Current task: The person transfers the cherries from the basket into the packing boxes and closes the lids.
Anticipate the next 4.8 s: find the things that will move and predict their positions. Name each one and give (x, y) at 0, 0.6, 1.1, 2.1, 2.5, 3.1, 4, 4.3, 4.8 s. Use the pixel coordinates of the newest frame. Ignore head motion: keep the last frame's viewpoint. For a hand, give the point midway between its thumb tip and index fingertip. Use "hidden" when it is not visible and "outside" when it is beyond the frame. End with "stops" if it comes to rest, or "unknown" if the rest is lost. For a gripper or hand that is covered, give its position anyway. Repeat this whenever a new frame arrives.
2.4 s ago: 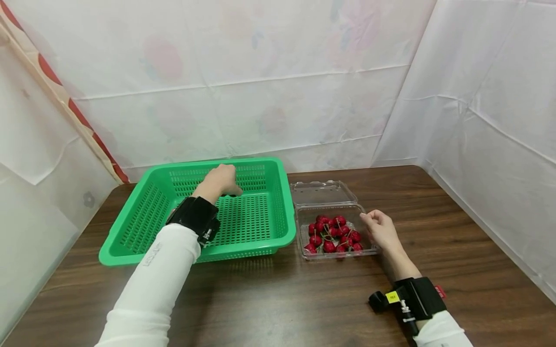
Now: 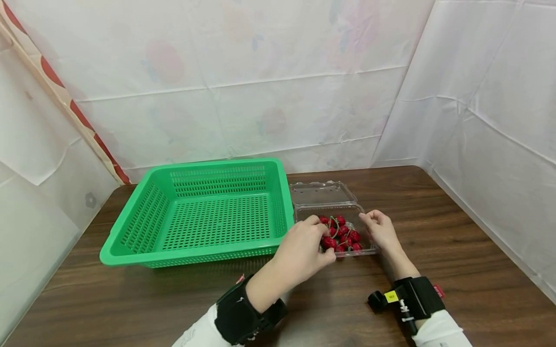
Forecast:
clear plastic clamshell box: (331, 223) (331, 223) (331, 223) (331, 223) (331, 223) (336, 232) (344, 245) stops
left hand: (321, 248) (327, 249) (322, 248) (324, 248) (332, 243) (307, 268) stops
right hand: (356, 219) (356, 219) (356, 219) (356, 218) (358, 220) (366, 229) (375, 246) (376, 246) (371, 215)

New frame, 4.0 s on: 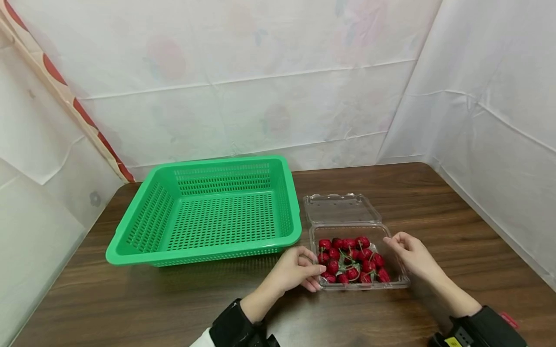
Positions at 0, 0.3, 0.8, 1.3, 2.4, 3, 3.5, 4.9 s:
clear plastic clamshell box: (351, 244) (352, 244) (352, 244) (352, 244) (352, 241) (353, 238) (358, 242) (360, 254)
left hand: (316, 266) (316, 267) (317, 266) (317, 266) (317, 266) (316, 266) (316, 267) (346, 255)
right hand: (383, 245) (383, 245) (378, 213) (368, 209) (366, 196) (377, 194) (389, 209) (398, 246)

